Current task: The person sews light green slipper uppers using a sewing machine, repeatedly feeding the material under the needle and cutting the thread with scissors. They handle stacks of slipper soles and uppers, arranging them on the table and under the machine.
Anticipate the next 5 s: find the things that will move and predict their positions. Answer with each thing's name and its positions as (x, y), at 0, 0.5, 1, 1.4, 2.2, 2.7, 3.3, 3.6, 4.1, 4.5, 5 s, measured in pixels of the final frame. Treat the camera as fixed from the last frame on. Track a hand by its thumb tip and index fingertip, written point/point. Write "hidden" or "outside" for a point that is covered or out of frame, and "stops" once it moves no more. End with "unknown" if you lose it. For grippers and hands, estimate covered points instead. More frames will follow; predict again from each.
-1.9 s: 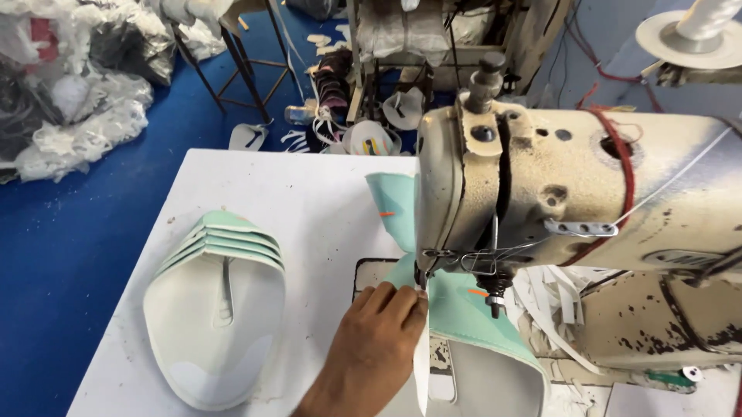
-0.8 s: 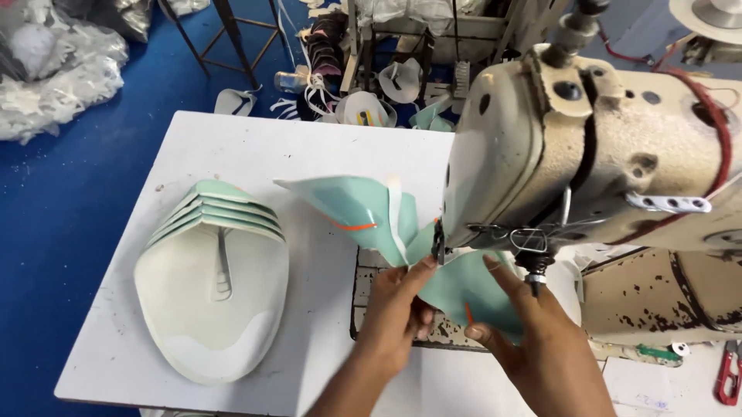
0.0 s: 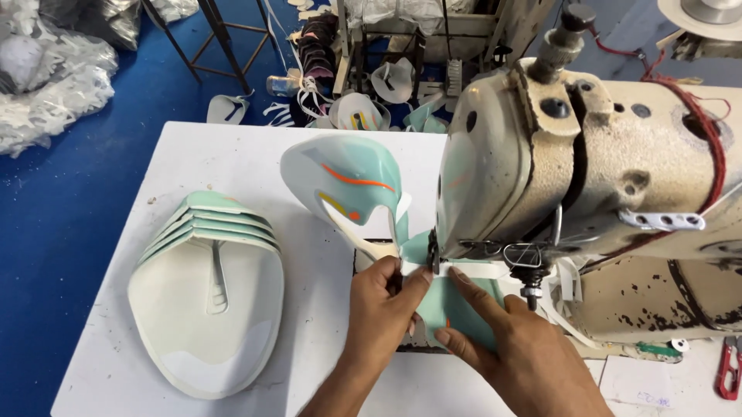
light green slipper upper with orange stripes: (344, 185) (348, 184) (355, 184) (354, 202) (317, 293) (304, 306) (379, 121) stops
light green slipper upper with orange stripes: (452, 299) (452, 291) (453, 291) (458, 285) (455, 271) (455, 271) (441, 278) (406, 258) (394, 243) (393, 225) (397, 229)
green thread snips: (541, 365) (541, 365) (541, 365) (541, 365) (451, 341) (425, 345) (466, 344) (474, 348) (487, 354) stops
white fabric strip: (470, 271) (468, 264) (469, 262) (454, 272) (424, 292) (424, 292) (418, 291) (430, 292) (426, 281) (428, 256) (430, 229)
left hand: (429, 272)/(423, 289) (420, 262)/(425, 274) (422, 263)/(424, 277) (420, 285)/(427, 306) (413, 326)/(404, 321) (379, 349)/(374, 341) (405, 272)/(416, 290) (426, 287)/(426, 305) (421, 275)/(427, 295) (416, 255)/(422, 278) (427, 258)/(428, 284)
right hand: (445, 338)/(458, 276) (437, 329)/(448, 255) (433, 329)/(451, 252) (482, 335)/(506, 295) (454, 351)/(447, 353) (431, 351)/(438, 372) (472, 350)/(479, 318) (471, 341)/(451, 300) (494, 335)/(449, 282) (509, 304)/(493, 271) (701, 335)/outside

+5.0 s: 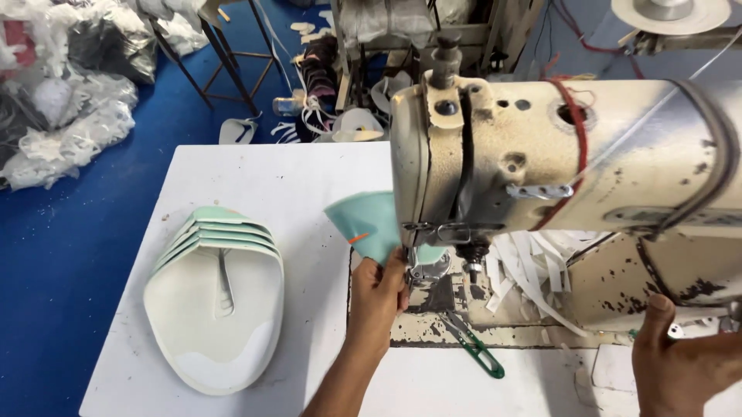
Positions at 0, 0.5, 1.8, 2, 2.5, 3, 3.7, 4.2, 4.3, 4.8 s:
light green slipper upper with orange stripes: (215, 317) (210, 309) outside (411, 396) (438, 392) (435, 404) outside outside (436, 416) (430, 392)
green thread snips: (477, 346) (457, 356) (496, 328) stops
white fabric strip: (397, 235) (395, 216) stops
white fabric strip: hidden hidden hidden hidden (508, 245) (484, 303) outside outside outside (433, 392)
left hand: (401, 252)/(404, 275) (274, 348)/(235, 308) outside/(390, 409) (378, 371)/(371, 360) (395, 352)/(392, 338) (417, 352)/(415, 344) (421, 386)/(422, 377) (424, 383)/(422, 383) (425, 383)/(424, 384) (423, 365)/(420, 370)
right hand: (665, 314)/(741, 330) (482, 372)/(493, 361) outside/(479, 403) outside/(466, 389) (499, 256)/(505, 256) outside (436, 389)/(454, 381) (441, 390)/(448, 365) (441, 388)/(449, 368) (437, 356)/(450, 341)

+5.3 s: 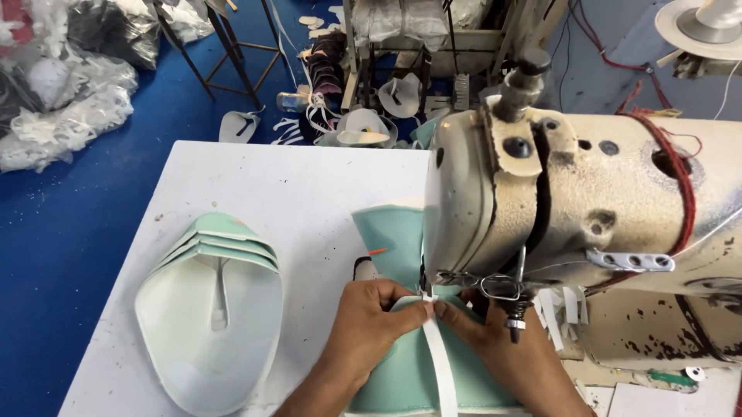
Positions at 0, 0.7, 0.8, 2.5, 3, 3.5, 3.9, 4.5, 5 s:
light green slipper upper with orange stripes: (429, 365) (430, 365) (430, 364) (458, 366) (450, 357) (465, 354) (483, 367) (484, 359) (490, 359)
white fabric strip: (441, 361) (439, 364) (438, 364) (451, 352) (447, 365) (444, 355) (426, 376) (439, 364) (437, 377)
left hand: (429, 307)/(421, 312) (430, 322)/(423, 311) (427, 320)/(422, 309) (439, 316)/(433, 298) (433, 319)/(427, 300) (427, 328)/(415, 287) (428, 353)/(441, 323) (441, 364)/(443, 335) (431, 359)/(439, 334)

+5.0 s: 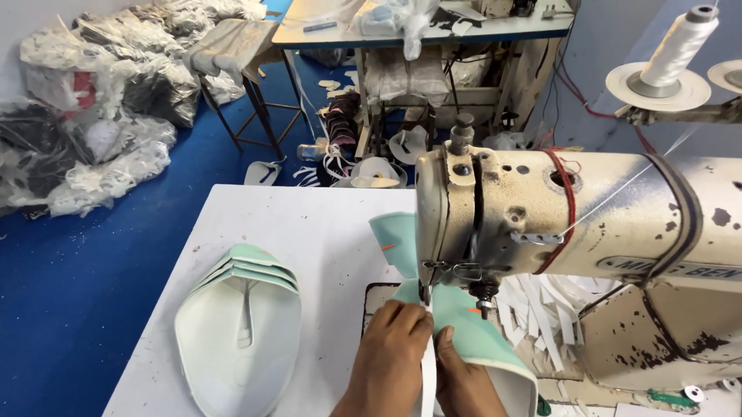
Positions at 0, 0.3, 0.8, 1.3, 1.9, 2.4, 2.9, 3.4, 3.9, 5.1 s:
light green slipper upper with orange stripes: (397, 241) (397, 241) (397, 241) (397, 241) (397, 241) (403, 236) (333, 266) (341, 260) stops
light green slipper upper with orange stripes: (473, 345) (472, 341) (476, 337) (477, 330) (471, 326) (456, 347) (457, 315) (450, 316) stops
white fabric strip: (429, 361) (429, 361) (432, 357) (437, 355) (440, 353) (445, 335) (454, 283) (459, 283) stops
left hand: (421, 338)/(428, 319) (419, 335)/(430, 313) (421, 337)/(431, 322) (421, 349)/(431, 315) (422, 338)/(430, 312) (425, 269)/(426, 289) (421, 286)/(427, 298) (427, 292)/(428, 292) (425, 289)/(423, 288) (425, 281)/(426, 284)
right hand: (450, 330)/(435, 316) (455, 318)/(437, 315) (452, 315)/(434, 318) (452, 311)/(439, 332) (453, 332)/(433, 338) (528, 333)/(525, 307) (457, 340)/(481, 275) (436, 343)/(452, 283) (432, 346)/(447, 282) (428, 359)/(445, 280)

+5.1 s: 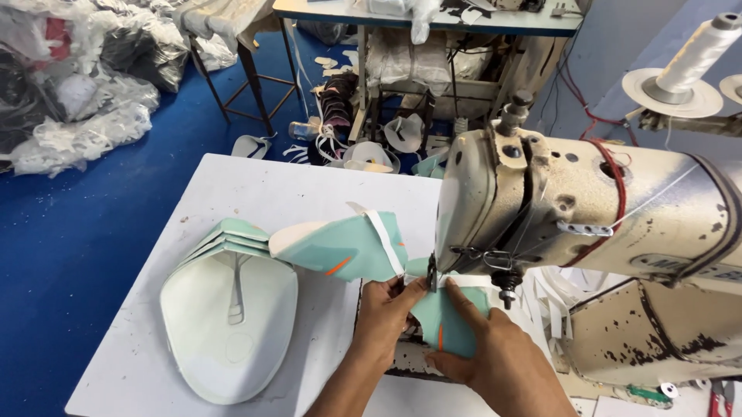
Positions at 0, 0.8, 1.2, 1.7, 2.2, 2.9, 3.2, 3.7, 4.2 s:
light green slipper upper with orange stripes: (344, 247) (345, 284) (335, 296) (322, 319) (326, 289) (390, 175) stops
light green slipper upper with orange stripes: (450, 313) (453, 301) (453, 301) (453, 301) (453, 301) (457, 299) (413, 282) (406, 272) (403, 276)
green thread snips: hidden hidden hidden (431, 348) (458, 350) (474, 384) hidden hidden hidden
white fabric strip: (384, 241) (392, 285) (392, 285) (392, 285) (392, 285) (392, 285) hidden hidden hidden
white fabric strip: (466, 281) hidden hidden (422, 324) (422, 324) (423, 308) (435, 312) (429, 304) (427, 313)
left hand: (427, 279)/(427, 282) (463, 386)/(461, 378) (419, 331)/(421, 323) (402, 353)/(407, 332) (345, 289)/(333, 282) (414, 290)/(421, 311) (430, 309)/(429, 323) (427, 306)/(426, 327) (422, 306)/(424, 325)
right hand: (426, 360)/(446, 279) (504, 345)/(532, 334) unknown

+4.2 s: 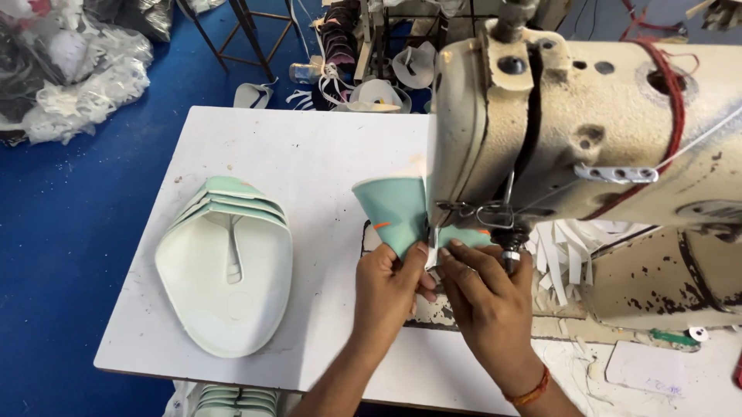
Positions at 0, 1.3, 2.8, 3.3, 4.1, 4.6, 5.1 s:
light green slipper upper with orange stripes: (403, 214) (403, 209) (399, 196) (404, 204) stops
light green slipper upper with orange stripes: (225, 283) (225, 283) (225, 283) (223, 273) (449, 408) (450, 381) (465, 376)
green thread snips: hidden hidden (494, 336) (524, 329) (546, 330) stops
white fabric strip: (431, 253) (432, 251) hidden (430, 179) hidden hidden hidden
left hand: (424, 245)/(428, 265) (426, 249)/(428, 263) (415, 228)/(419, 249) (281, 331)/(242, 270) (408, 402)/(397, 337) (411, 326)/(397, 317) (434, 324)/(427, 301)
right hand: (447, 273)/(445, 249) (458, 268)/(453, 254) (626, 355)/(629, 347) (530, 342)/(535, 329) outside/(490, 386) (493, 402)/(479, 348) (513, 214)/(521, 206)

